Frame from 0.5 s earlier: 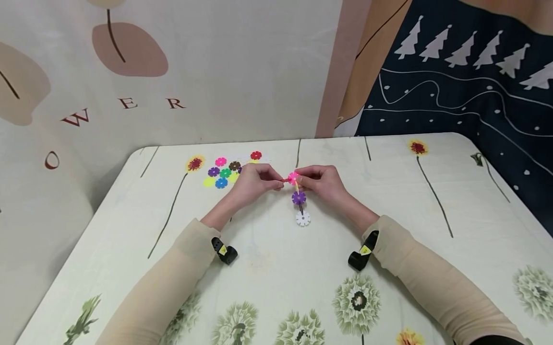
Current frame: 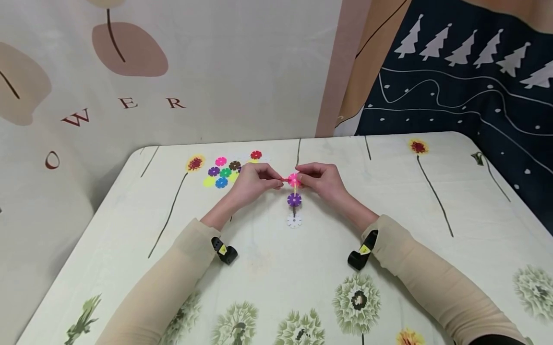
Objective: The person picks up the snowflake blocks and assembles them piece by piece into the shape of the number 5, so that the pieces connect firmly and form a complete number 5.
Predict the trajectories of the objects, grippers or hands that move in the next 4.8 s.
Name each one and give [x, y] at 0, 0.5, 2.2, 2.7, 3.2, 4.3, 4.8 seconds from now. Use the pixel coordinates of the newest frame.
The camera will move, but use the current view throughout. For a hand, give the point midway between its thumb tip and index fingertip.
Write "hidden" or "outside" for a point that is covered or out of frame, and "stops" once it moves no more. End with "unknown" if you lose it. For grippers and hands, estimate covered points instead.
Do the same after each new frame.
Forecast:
blue snowflake block: [221, 183] [221, 183] hidden hidden [227, 186] [277, 185] [279, 185]
right hand: [285, 173] [281, 176] [279, 179] [279, 181] stops

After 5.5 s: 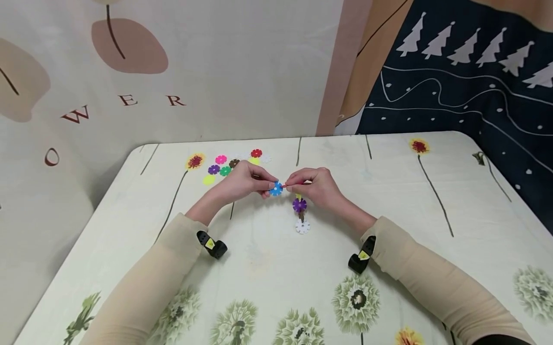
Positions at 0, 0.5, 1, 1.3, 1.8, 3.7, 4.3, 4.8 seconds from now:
red snowflake block: [287, 186] [286, 190] [289, 185] [292, 183] [292, 183] [301, 183] stops
blue snowflake block: [276, 189] [276, 192] [279, 186] [280, 185] [281, 183] [290, 183] stops
yellow snowflake block: [209, 179] [209, 179] [209, 179] [209, 179] [209, 179] hidden [223, 182] [251, 181]

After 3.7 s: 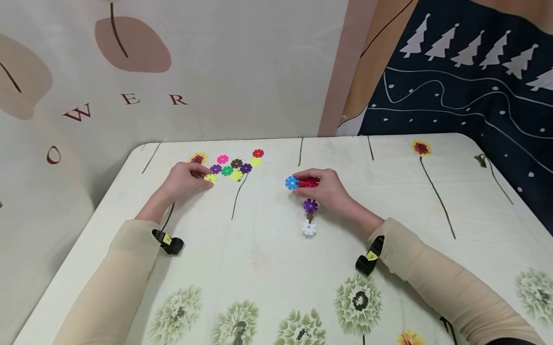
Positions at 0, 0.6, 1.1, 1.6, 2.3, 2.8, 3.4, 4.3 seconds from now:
yellow snowflake block: hidden [224, 182] [253, 181] [272, 182] [278, 183] stops

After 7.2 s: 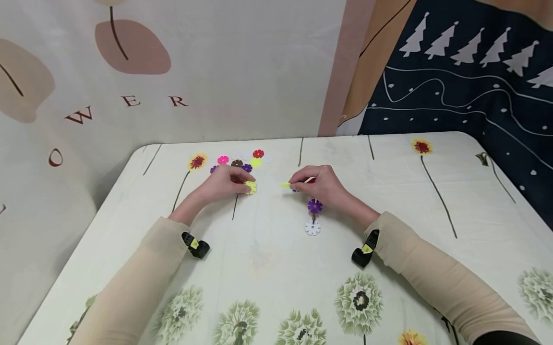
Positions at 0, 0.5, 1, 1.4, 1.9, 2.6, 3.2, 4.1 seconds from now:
yellow snowflake block: [251, 187] [268, 188] [275, 187] [275, 189] [277, 190] [275, 189] [276, 187] [274, 177]
left hand: [240, 187] [257, 186] [263, 186] [264, 186] [265, 186] [264, 186] [265, 184] [261, 175]

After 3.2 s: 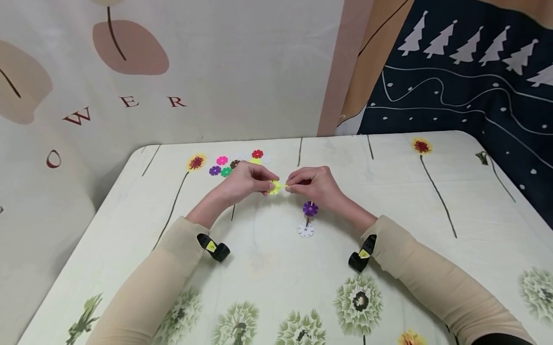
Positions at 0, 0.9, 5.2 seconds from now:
multicolored snowflake block chain: [310, 209] [305, 206] [291, 214]
yellow snowflake block: [283, 186] [284, 179] [303, 181]
yellow snowflake block: [275, 187] [273, 178] [300, 171]
purple snowflake block: [215, 171] [215, 171] [251, 179]
left hand: [264, 184] [259, 176] [237, 178]
right hand: [276, 187] [275, 181] [291, 168]

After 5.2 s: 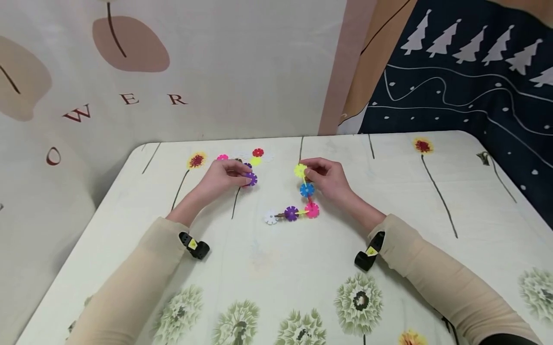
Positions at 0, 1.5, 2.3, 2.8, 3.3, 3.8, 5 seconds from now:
multicolored snowflake block chain: [292, 213] [286, 219] [281, 218] [279, 218] [277, 220] stops
red snowflake block: [309, 200] [305, 207] [301, 207] [299, 208] [297, 208] [298, 209] [294, 207]
blue snowflake block: [307, 190] [302, 196] [299, 196] [298, 197] [296, 198] [298, 197] [293, 196]
yellow snowflake block: [304, 180] [301, 187] [298, 187] [298, 188] [296, 188] [297, 189] [292, 186]
purple snowflake block: [251, 178] [286, 176] [285, 176] [286, 178] [285, 178] [286, 178] [282, 176]
left hand: [238, 177] [272, 177] [273, 177] [272, 179] [273, 180] [271, 181] [266, 177]
right hand: [292, 167] [290, 172] [289, 173] [289, 175] [287, 175] [288, 175] [278, 174]

